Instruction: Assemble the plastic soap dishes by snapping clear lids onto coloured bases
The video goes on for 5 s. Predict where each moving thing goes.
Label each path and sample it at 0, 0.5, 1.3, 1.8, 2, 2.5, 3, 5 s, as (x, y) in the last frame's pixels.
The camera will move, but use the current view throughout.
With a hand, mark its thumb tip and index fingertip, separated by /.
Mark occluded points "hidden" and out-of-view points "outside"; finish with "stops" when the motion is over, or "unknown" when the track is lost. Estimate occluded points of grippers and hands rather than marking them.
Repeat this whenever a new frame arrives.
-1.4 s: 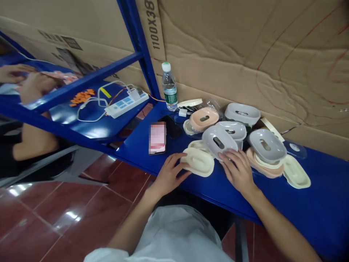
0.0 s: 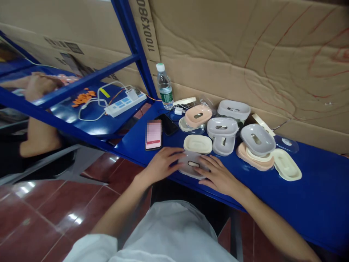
grey soap dish base: (193, 164) (194, 165) (193, 165) (193, 169) (193, 169) (195, 166) (202, 164) hidden
clear plastic lid: (207, 105) (208, 105) (220, 96) (189, 165) (190, 166) (195, 163) (203, 162) hidden
left hand: (183, 162)/(188, 154) (202, 102)/(209, 102) (219, 92)/(218, 81) (181, 168)/(176, 160) (180, 168)/(174, 163) (186, 177)/(187, 158) (192, 175)/(195, 152) unknown
right hand: (199, 181)/(193, 168) (204, 171)/(199, 160) (205, 170)/(200, 159) (200, 185)/(198, 163) (197, 187)/(193, 164) (200, 183)/(191, 172) (211, 177)/(206, 160) (193, 207)/(199, 179)

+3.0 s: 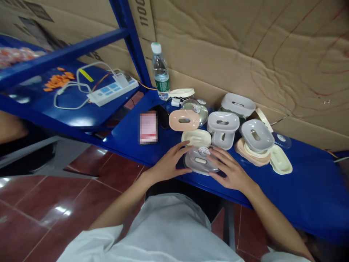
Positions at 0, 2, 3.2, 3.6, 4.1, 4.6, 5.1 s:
grey soap dish base: (201, 161) hidden (292, 189) (295, 190) stops
clear plastic lid: (201, 158) hidden (294, 188) (298, 189) stops
pink soap dish base: (184, 120) (184, 120) (177, 136) (177, 138) (200, 152) (201, 153) (199, 154)
clear plastic lid: hidden (194, 115) (194, 115) (194, 115) (194, 115) (195, 118) (196, 125)
right hand: (210, 174)/(206, 157) (193, 205)/(198, 176) (299, 203)/(305, 186) (192, 164)/(191, 151) (209, 168)/(210, 155) stops

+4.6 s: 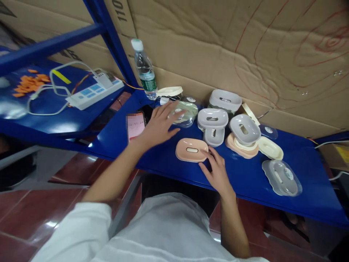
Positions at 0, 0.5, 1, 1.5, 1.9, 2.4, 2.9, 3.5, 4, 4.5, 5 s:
pink soap dish base: (192, 150) (191, 152) (192, 153) (191, 153) (191, 153) (189, 157) (189, 157) (237, 170) (243, 173) stops
clear plastic lid: (184, 115) (185, 122) (192, 150) (191, 151) (192, 151) (190, 156) (190, 154) (240, 169) (248, 171) stops
clear plastic lid: (178, 117) (178, 117) (178, 117) (178, 117) (178, 117) (178, 117) (178, 117) (180, 117) (180, 134) (181, 144) (172, 157)
grey soap dish base: (214, 136) (214, 136) (214, 136) (214, 136) (214, 136) (214, 136) (214, 136) (214, 136) (214, 136) (212, 136) (202, 140)
left hand: (178, 129)/(184, 114) (180, 131)/(186, 115) (188, 161)/(191, 144) (183, 168)/(186, 148) (183, 165)/(189, 149) (184, 170)/(186, 156) (184, 170)/(186, 156) (175, 131)/(180, 117) (174, 154)/(181, 144) (177, 155)/(181, 144) (166, 168)/(171, 156)
right hand: (201, 164)/(201, 152) (201, 165)/(200, 153) (200, 166)/(205, 148) (200, 168)/(197, 154) (201, 166)/(201, 151) (203, 170)/(197, 159) (202, 169)/(199, 156) (244, 190)/(251, 178) (201, 167)/(198, 154) (205, 143)/(208, 132) (204, 150)/(202, 142)

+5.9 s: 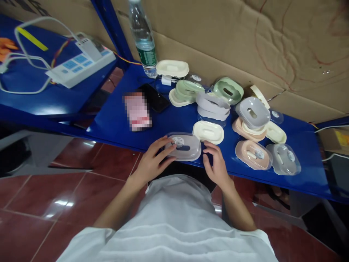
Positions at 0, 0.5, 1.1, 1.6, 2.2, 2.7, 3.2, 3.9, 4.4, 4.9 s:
clear plastic lid: (182, 144) (183, 146) (182, 147) (180, 131) (177, 122) (177, 122) (177, 122) (177, 123) (203, 145) (202, 146)
grey soap dish base: (184, 147) (184, 149) (183, 149) (181, 146) (182, 148) (199, 135) (201, 144) (199, 148) stops
cream drain tray: (208, 132) (208, 132) (208, 132) (208, 132) (212, 136) (213, 145) hidden hidden hidden hidden
left hand: (173, 156)/(178, 146) (177, 162)/(182, 152) (178, 162)/(179, 154) (175, 141)/(174, 132) (176, 163)/(179, 154) (190, 151)/(195, 143) (192, 157)/(198, 149) (176, 134)/(178, 121) (196, 158)/(207, 148) (194, 160)/(204, 153)
right hand: (205, 157)/(201, 149) (196, 162)/(194, 145) (195, 162)/(192, 146) (194, 159)/(200, 139) (209, 159)/(210, 145) (213, 157)/(213, 146) (210, 161)/(217, 142) (207, 161)/(209, 144) (208, 160)/(214, 142) (209, 161)/(214, 145)

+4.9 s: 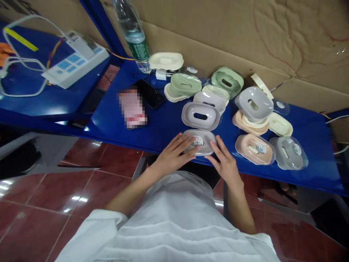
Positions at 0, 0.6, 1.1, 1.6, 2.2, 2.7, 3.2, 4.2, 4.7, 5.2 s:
clear plastic lid: (198, 141) (210, 151) (331, 154) (321, 155) stops
grey soap dish base: (198, 143) (209, 153) (329, 156) (319, 157) stops
grey soap dish base: (201, 116) (201, 116) (195, 118) (192, 125) (208, 139) (207, 146) (214, 134) (192, 144) (192, 142) (190, 142)
cream drain tray: (171, 93) (171, 93) (171, 93) (171, 93) (171, 93) (179, 108) (180, 138) hidden hidden hidden
clear plastic lid: hidden hidden hidden (218, 115) (218, 115) (218, 115) (218, 115) (218, 115) (216, 120) (202, 127)
left hand: (192, 157)/(201, 148) (186, 151)/(193, 143) (189, 142)/(195, 132) (189, 143)/(196, 135) (187, 146)/(194, 144) (184, 121)/(185, 113) (169, 150)/(173, 147) (180, 157)/(187, 151) (181, 154)/(187, 149) (184, 155)/(183, 139)
right hand: (207, 156)/(211, 140) (212, 167)/(223, 147) (332, 158)/(345, 161) (330, 172)/outside (215, 152)/(217, 138) (211, 165)/(210, 156) (217, 149)/(215, 140) (209, 147)/(209, 132) (212, 135)/(216, 122) (212, 145)/(211, 135)

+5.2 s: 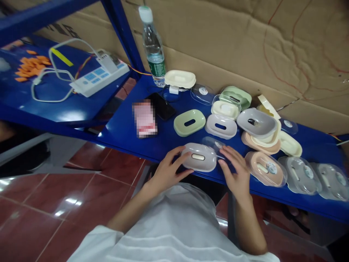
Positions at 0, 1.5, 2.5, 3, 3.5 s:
grey soap dish base: (198, 157) (201, 156) (241, 171) (281, 154) (314, 139)
clear plastic lid: (215, 147) (201, 153) (246, 170) (287, 151) (317, 137)
left hand: (191, 169)/(191, 153) (195, 171)/(197, 155) (196, 180)/(205, 161) (187, 146)/(192, 135) (187, 144)/(191, 130)
right hand: (219, 161)/(219, 151) (210, 171)/(201, 162) (241, 187)/(259, 161) unknown

